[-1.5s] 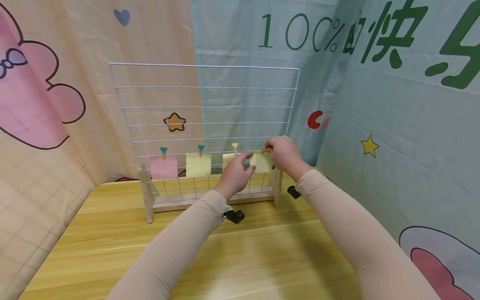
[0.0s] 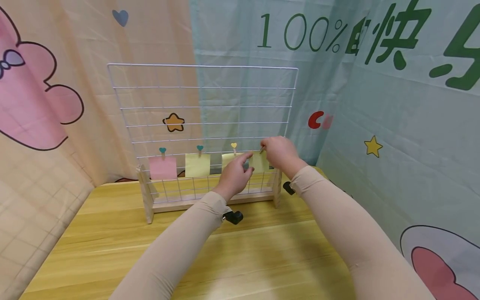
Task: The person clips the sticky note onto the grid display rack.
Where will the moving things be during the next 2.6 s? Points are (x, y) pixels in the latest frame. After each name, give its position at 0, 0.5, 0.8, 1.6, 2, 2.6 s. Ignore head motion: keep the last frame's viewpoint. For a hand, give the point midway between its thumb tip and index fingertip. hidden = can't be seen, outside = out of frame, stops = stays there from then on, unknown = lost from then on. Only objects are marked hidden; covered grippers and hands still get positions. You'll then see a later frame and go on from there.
left hand: (252, 160) (253, 161) (253, 162) (252, 165) (250, 170) (227, 190)

